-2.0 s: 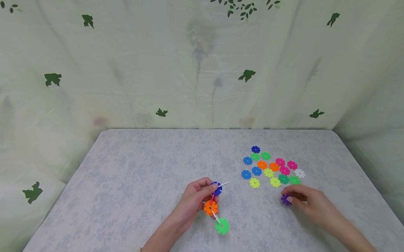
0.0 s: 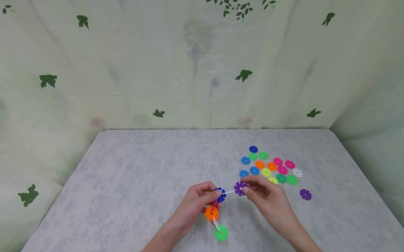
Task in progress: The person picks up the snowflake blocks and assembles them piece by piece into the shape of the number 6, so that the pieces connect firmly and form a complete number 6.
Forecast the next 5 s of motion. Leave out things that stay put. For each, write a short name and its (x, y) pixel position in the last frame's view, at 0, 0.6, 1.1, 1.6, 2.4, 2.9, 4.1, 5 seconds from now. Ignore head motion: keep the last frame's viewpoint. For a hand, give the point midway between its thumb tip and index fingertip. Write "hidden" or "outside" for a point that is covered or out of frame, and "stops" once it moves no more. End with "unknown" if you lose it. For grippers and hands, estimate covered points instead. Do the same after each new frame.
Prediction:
multicolored snowflake block chain: (212, 213) (209, 214) (213, 213) (222, 220) (220, 222) (221, 219) stops
purple snowflake block: (241, 188) (236, 193) (237, 190) (235, 189) (224, 191) (221, 188) stops
purple snowflake block: (306, 195) (306, 195) (306, 195) (306, 195) (306, 195) hidden (307, 195) (283, 187)
right hand: (236, 184) (230, 190) (231, 186) (232, 185) (234, 188) (264, 192) (300, 196) (275, 184)

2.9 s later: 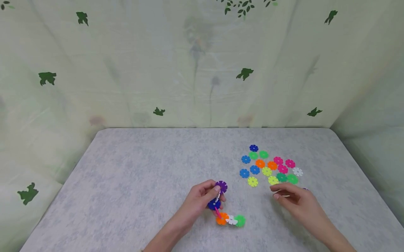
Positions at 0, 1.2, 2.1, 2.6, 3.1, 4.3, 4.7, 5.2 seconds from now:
multicolored snowflake block chain: (221, 218) (222, 219) (221, 218) (220, 218) (220, 219) (219, 227) (222, 228) (219, 218)
purple snowflake block: (222, 187) (220, 187) (219, 186) (218, 184) (219, 185) (225, 193) (223, 195) (218, 188)
purple snowflake block: hidden (307, 195) (283, 186) (263, 184) (249, 185) (234, 191) (233, 192) (226, 183)
right hand: (265, 191) (300, 195) (276, 184) (256, 181) (241, 181) (230, 191) (228, 191) (236, 186)

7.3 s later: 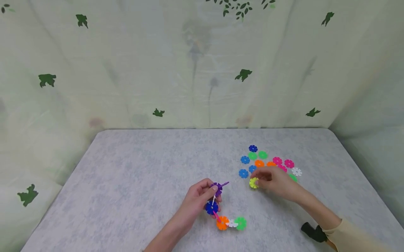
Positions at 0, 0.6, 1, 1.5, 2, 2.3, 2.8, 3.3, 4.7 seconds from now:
multicolored snowflake block chain: (217, 217) (214, 216) (214, 217) (214, 220) (222, 219) (223, 221) (222, 224) (220, 219) (218, 219)
purple snowflake block: (217, 189) (216, 188) (217, 190) (217, 193) (221, 193) (220, 200) (215, 204) (211, 202) (209, 202)
purple snowflake block: (224, 184) (224, 184) (226, 187) (226, 191) (228, 190) (226, 194) (218, 200) (214, 197) (212, 197)
yellow snowflake block: (254, 183) (248, 183) (241, 184) (236, 189) (237, 185) (233, 188) (224, 191) (220, 188) (218, 187)
right hand: (247, 181) (243, 179) (236, 181) (232, 185) (231, 182) (228, 185) (228, 187) (242, 177) (241, 176)

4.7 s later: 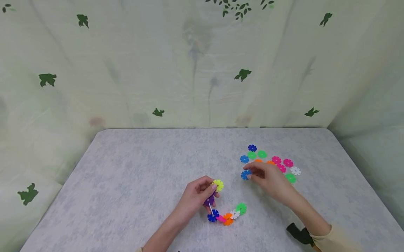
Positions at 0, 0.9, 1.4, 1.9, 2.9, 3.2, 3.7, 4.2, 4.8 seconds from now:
multicolored snowflake block chain: (218, 218) (220, 223) (221, 227) (226, 229) (222, 223) stops
purple snowflake block: (209, 201) (210, 203) (211, 206) stops
light blue snowflake block: (246, 175) (233, 186) (229, 188) stops
light blue snowflake block: (253, 169) (253, 169) (253, 169) (253, 169) (253, 169) (253, 169) (253, 174) (253, 174) (244, 180)
right hand: (240, 175) (230, 185) (227, 190) (225, 189) (250, 172) (247, 170) (247, 174) (247, 174) (238, 178)

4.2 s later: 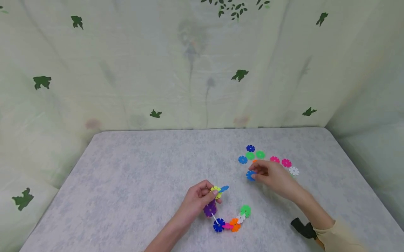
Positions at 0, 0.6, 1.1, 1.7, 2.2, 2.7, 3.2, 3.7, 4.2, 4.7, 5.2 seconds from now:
purple snowflake block: (210, 209) (210, 210) (210, 211) (211, 211) (207, 211) (210, 214) (205, 221) (211, 219) stops
yellow snowflake block: (215, 192) (217, 192) (217, 193) (217, 194) (215, 194) (213, 196) (209, 205) stops
light blue snowflake block: (223, 189) (226, 190) (226, 190) (226, 193) (223, 194) (221, 194) (217, 196) (214, 197) stops
light blue snowflake block: (251, 175) (241, 182) (236, 186) (234, 189) (231, 192) (229, 190) (223, 193) (218, 187) stops
yellow snowflake block: (270, 180) (270, 180) (270, 180) (270, 180) (270, 180) (270, 180) (270, 180) (270, 180) (270, 180) (270, 182) (250, 185)
right hand: (245, 175) (236, 179) (230, 183) (229, 186) (225, 188) (224, 186) (227, 188) (257, 180) (262, 180) (260, 183) (244, 182)

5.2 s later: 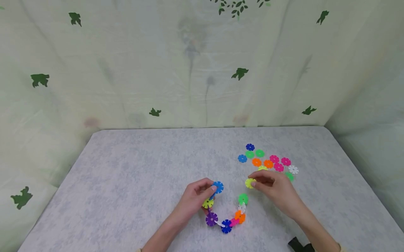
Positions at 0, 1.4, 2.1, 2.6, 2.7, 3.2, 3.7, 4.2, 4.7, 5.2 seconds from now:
multicolored snowflake block chain: (227, 226) (231, 236) (234, 233) (234, 232) (234, 232) (231, 231) (230, 232) (231, 232) (226, 237) (226, 240)
purple snowflake block: (211, 219) (215, 225) (219, 228) (219, 230) (219, 230) (216, 226) (215, 226) (216, 226) (212, 230) (211, 233)
purple snowflake block: hidden (212, 216) (214, 220) (213, 222) (213, 222) (211, 218) (211, 218) (211, 219) (209, 221) (209, 224)
yellow snowflake block: (208, 203) (210, 206) (210, 211) (209, 214) (209, 213) (207, 210) (207, 209) (207, 210) (206, 212) (206, 215)
light blue snowflake block: (213, 196) (215, 199) (212, 201) (210, 204) (210, 204) (209, 201) (209, 201) (209, 202) (209, 205) (211, 207)
light blue snowflake block: (218, 188) (220, 190) (213, 192) (211, 194) (210, 194) (210, 192) (211, 192) (211, 193) (213, 195) (214, 199)
yellow snowflake block: (250, 183) (228, 188) (221, 187) (218, 188) (217, 187) (217, 187) (218, 186) (218, 187) (221, 191) (222, 195)
yellow snowflake block: (263, 168) (263, 168) (263, 168) (263, 168) (263, 168) (261, 173) (259, 176) (248, 181) (234, 187) (229, 191)
left hand: (212, 188) (214, 191) (209, 191) (213, 187) (213, 187) (211, 185) (212, 186) (212, 186) (212, 191) (212, 196)
right hand: (243, 181) (225, 189) (231, 182) (256, 171) (258, 170) (254, 174) (252, 175) (241, 178) (230, 182) (224, 187)

